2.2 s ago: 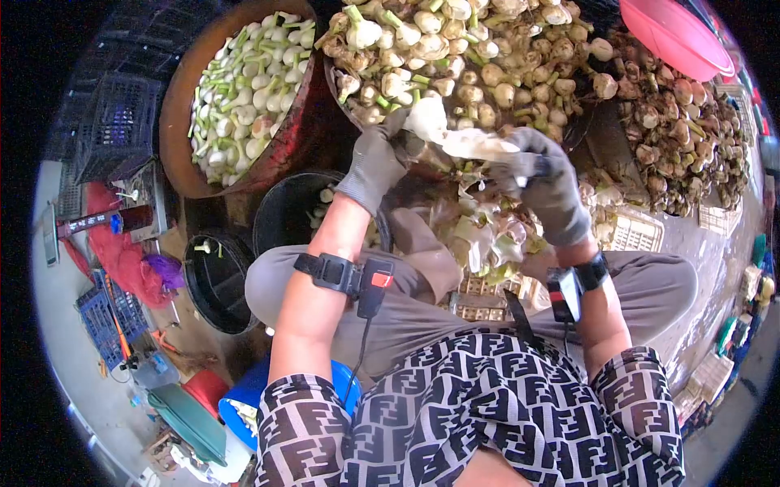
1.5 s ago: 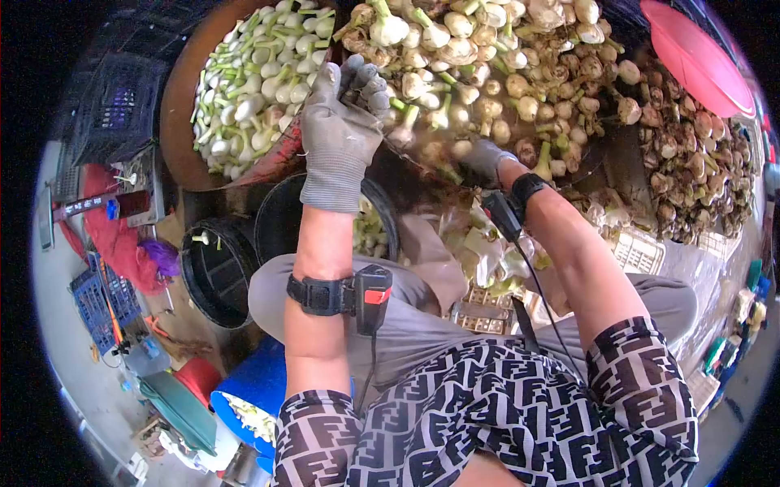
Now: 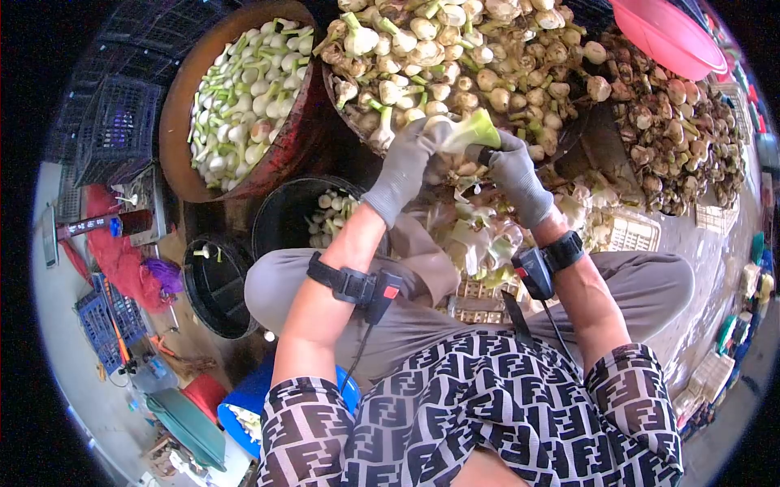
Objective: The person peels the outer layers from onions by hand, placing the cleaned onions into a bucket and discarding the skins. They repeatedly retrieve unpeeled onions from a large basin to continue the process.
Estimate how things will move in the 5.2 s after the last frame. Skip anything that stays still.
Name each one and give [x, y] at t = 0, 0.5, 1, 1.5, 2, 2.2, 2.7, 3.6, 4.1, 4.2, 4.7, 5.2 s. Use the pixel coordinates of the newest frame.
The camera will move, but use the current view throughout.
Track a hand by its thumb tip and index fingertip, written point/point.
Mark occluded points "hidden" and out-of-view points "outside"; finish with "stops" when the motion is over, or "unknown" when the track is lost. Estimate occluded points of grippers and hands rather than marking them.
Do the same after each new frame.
onion with green stem: [446, 135] [440, 148] [270, 66] hidden hidden hidden hidden hidden hidden hidden hidden hidden
onion with green stem: hidden hidden hidden hidden [452, 140] [452, 143] [455, 140] [448, 132] [445, 130] [451, 129] [472, 155] [247, 79]
left hand: [436, 121]/[444, 120] [446, 142]/[429, 134] [273, 91]/[282, 78] [340, 75]/[356, 69] [445, 156]/[448, 114] [444, 157]/[450, 116] [462, 159]/[454, 124] [440, 117]/[453, 122] [429, 115]/[420, 129] [425, 113]/[407, 118] [449, 143]/[453, 140] [305, 80]/[276, 73]
right hand: [472, 148]/[468, 134] [479, 154]/[468, 154] [521, 206]/[515, 196] [448, 131]/[445, 126] [463, 125]/[463, 127] [469, 137]/[466, 134] [474, 139]/[466, 129] [474, 141]/[469, 125] [486, 155]/[482, 145] [484, 150]/[477, 139] [553, 159]/[554, 150] [509, 169]/[500, 157]

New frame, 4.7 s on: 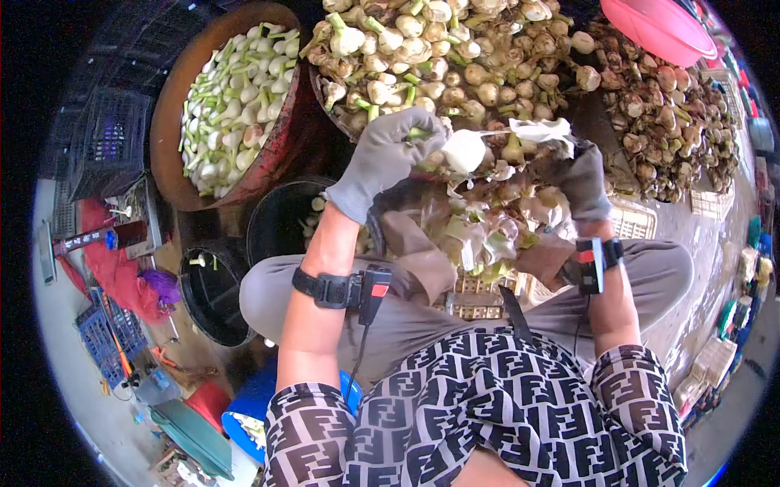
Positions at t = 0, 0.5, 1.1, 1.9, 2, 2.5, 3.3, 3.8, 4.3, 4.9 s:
onion with green stem: [462, 150] [232, 84] hidden hidden hidden hidden hidden hidden hidden hidden
onion with green stem: hidden hidden [424, 139] [449, 139] [443, 137] [432, 124] [455, 170] [315, 96] hidden hidden
left hand: [439, 138]/[442, 135] [291, 82]/[261, 76] [403, 125]/[388, 87] [470, 164]/[446, 112] [467, 159]/[446, 117] [430, 107]/[438, 115] [458, 157]/[453, 150] [291, 88]/[270, 59] [367, 80]/[366, 69] [452, 161]/[444, 118]
right hand: [545, 150]/[545, 141] [501, 162]/[492, 151] [451, 147]/[453, 143] [464, 132]/[463, 136] [462, 134]/[460, 134] [466, 131]/[458, 117] [491, 161]/[485, 157] [514, 227]/[514, 217] [446, 161]/[444, 155] [454, 131]/[452, 135]

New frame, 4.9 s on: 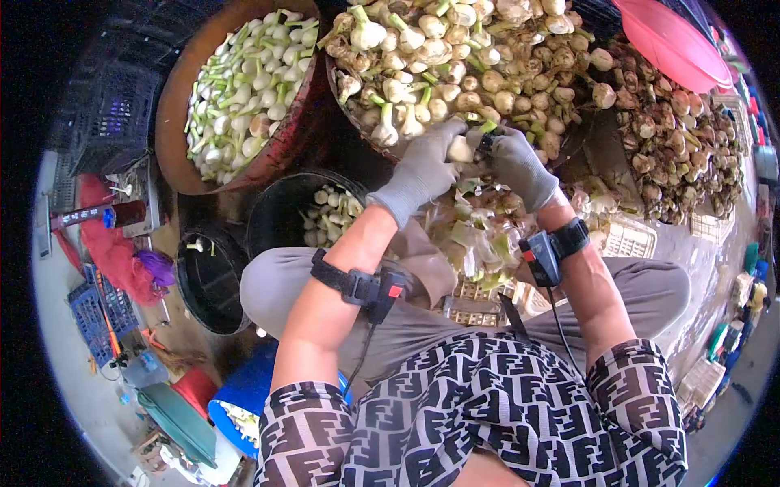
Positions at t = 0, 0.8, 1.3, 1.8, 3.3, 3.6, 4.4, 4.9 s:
onion with green stem: [463, 147] [447, 131] [456, 142] [416, 149] hidden hidden hidden hidden
small onion with pale stem: hidden hidden hidden hidden [470, 158] [466, 156] [455, 148] [454, 145]
left hand: [467, 168]/[463, 124] [452, 126]/[457, 129] [452, 126]/[440, 122] [403, 137]/[405, 127] [461, 161]/[474, 138] [457, 162]/[468, 139] [464, 162]/[456, 134] [443, 125]/[453, 140]
right hand: [471, 138]/[469, 141] [473, 148]/[470, 132] [483, 159]/[478, 142] [509, 230]/[509, 218] [487, 152]/[478, 155] [481, 157]/[472, 161] [474, 170]/[468, 163] [470, 159]/[468, 144]

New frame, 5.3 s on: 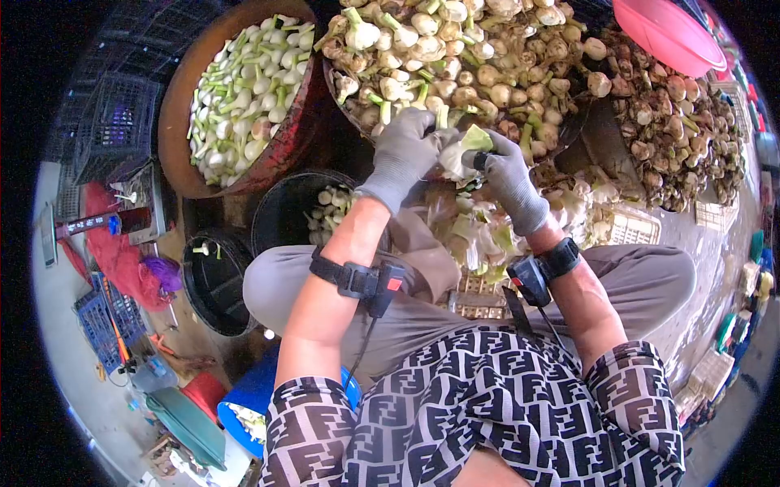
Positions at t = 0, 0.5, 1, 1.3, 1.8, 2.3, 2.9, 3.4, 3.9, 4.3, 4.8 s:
small onion with pale stem: [446, 146] [379, 141] hidden hidden hidden hidden hidden hidden hidden hidden hidden
large yellowish onion: hidden hidden hidden [442, 130] [457, 138] [452, 125] [448, 147] [405, 98] hidden hidden hidden
brown-skinned onion: hidden hidden hidden hidden hidden hidden hidden hidden hidden [484, 133] [466, 141]
left hand: [449, 130]/[432, 122] [372, 118]/[377, 121] [420, 129]/[403, 117] [418, 135]/[407, 98] [466, 163]/[449, 101] [430, 101]/[453, 109] [455, 128]/[428, 121] [361, 99]/[363, 77] [350, 62]/[373, 59] [466, 129]/[438, 91] [476, 167]/[459, 118]
right hand: [467, 155]/[464, 138] [517, 192]/[513, 180] [448, 128]/[442, 122] [459, 122]/[454, 117] [475, 128]/[473, 133] [486, 140]/[480, 126] [477, 158]/[467, 148] [551, 213]/[549, 199] [502, 137]/[498, 130] [506, 124]/[500, 120] [492, 132]/[489, 138]

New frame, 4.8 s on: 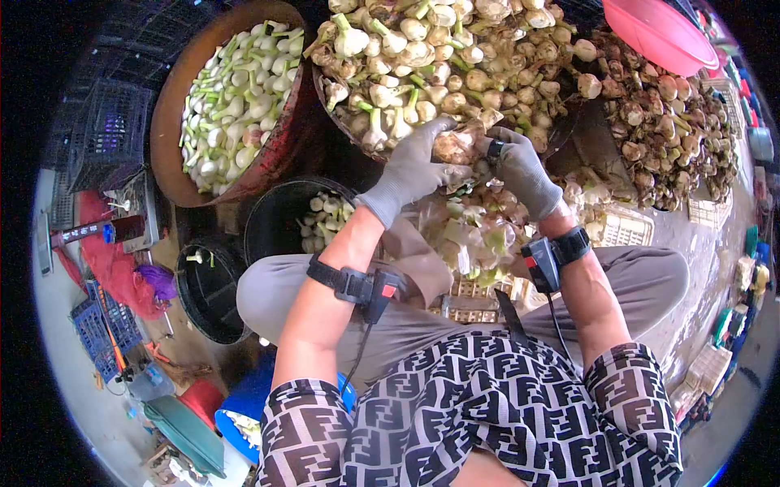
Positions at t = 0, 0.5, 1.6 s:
left hand: [465, 174]/[448, 124] [469, 180]/[455, 129] [477, 158]/[454, 116]

